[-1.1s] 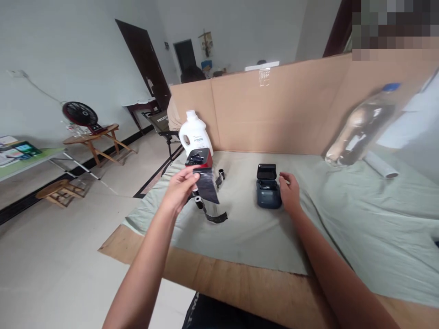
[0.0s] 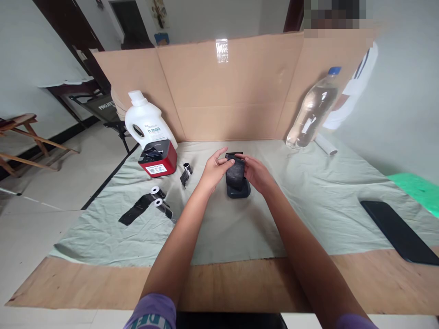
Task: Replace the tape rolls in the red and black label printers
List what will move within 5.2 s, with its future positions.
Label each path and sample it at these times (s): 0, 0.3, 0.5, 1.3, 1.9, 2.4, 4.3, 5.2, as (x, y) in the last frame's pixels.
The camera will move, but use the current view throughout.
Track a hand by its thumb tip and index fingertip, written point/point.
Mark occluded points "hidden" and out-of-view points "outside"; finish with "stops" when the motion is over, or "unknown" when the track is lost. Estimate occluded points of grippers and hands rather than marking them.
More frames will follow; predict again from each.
black label printer: (238, 188) (238, 188) (238, 188) (238, 188) (232, 177) (234, 179) (315, 153) (316, 157)
left hand: (236, 160)/(229, 148) (231, 160)/(227, 149) (231, 160)/(228, 149) (225, 162)/(228, 159) (227, 167)/(228, 155) (228, 162)/(227, 151) (234, 178)/(235, 169) (179, 155)/(185, 156)
right hand: (243, 159)/(236, 156) (235, 168)/(234, 159) (234, 167)/(234, 160) (243, 169)/(242, 164) (240, 170)/(235, 169) (241, 159)/(242, 155) (309, 161)/(326, 154) unknown

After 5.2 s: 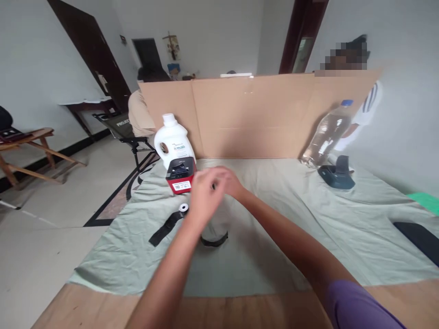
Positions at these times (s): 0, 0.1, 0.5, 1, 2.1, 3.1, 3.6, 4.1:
red label printer: (181, 175) (183, 176) (182, 174) (217, 162) (260, 189) stops
left hand: (225, 175)/(229, 176) (174, 167)/(172, 165) (173, 176)/(176, 174) (208, 169)/(200, 152) (255, 194)/(247, 182) (257, 198)/(252, 191) (256, 196)/(251, 192) (249, 192)/(250, 196)

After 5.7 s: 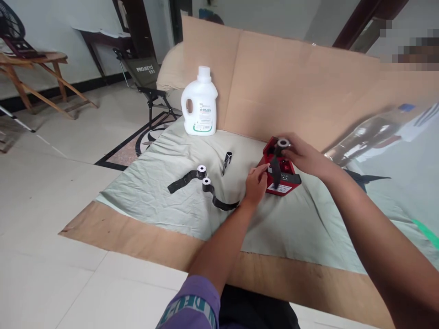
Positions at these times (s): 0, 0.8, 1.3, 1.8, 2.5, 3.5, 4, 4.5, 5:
black tape roll: (202, 172) (202, 172) (202, 171) (255, 159) (276, 170) (277, 169) (286, 163) hidden hidden
black tape roll: (282, 146) (217, 157) (214, 158) stops
right hand: (281, 155)/(274, 144) (219, 162)/(211, 160) (204, 168)/(201, 165) (251, 152)/(243, 148) (277, 164)/(270, 160) (280, 167)/(270, 162) (299, 146)/(297, 139) (297, 169)/(294, 156) (294, 171)/(287, 163)

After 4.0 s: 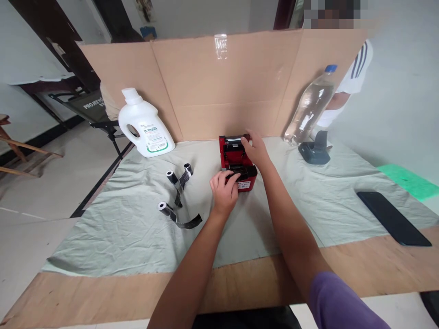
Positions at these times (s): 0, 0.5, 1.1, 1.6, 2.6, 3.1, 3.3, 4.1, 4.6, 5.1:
black label printer: (313, 153) (313, 153) (313, 153) (313, 153) (313, 153) (313, 153) (313, 153) (313, 151) (287, 161) (242, 174)
red label printer: (237, 164) (239, 167) (238, 168) (238, 168) (143, 138) (160, 157) stops
left hand: (233, 181)/(240, 174) (232, 181)/(240, 174) (232, 177)/(227, 166) (232, 177)/(226, 166) (127, 144)/(118, 126) (148, 161)/(147, 151) (148, 161)/(147, 151) (266, 260)/(279, 240) (268, 278)/(280, 247) (266, 288)/(278, 255)
right hand: (244, 137)/(242, 130) (251, 160)/(246, 147) (249, 162)/(245, 154) (250, 162)/(244, 154) (147, 155)/(156, 131) (163, 167)/(169, 152) (162, 166)/(167, 151) (310, 157)/(328, 154) (280, 170)/(297, 165) (236, 181)/(251, 178)

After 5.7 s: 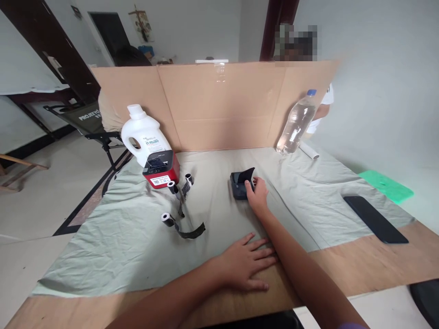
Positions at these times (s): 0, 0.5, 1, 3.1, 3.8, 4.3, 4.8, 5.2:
left hand: (271, 292)/(280, 258) (272, 291)/(280, 257) (271, 285)/(281, 266) outside/(304, 294) (244, 196)/(236, 174) (237, 193)/(224, 174) (236, 193)/(226, 175) (236, 194)/(227, 175)
right hand: (247, 181)/(251, 179) (237, 187)/(248, 175) stops

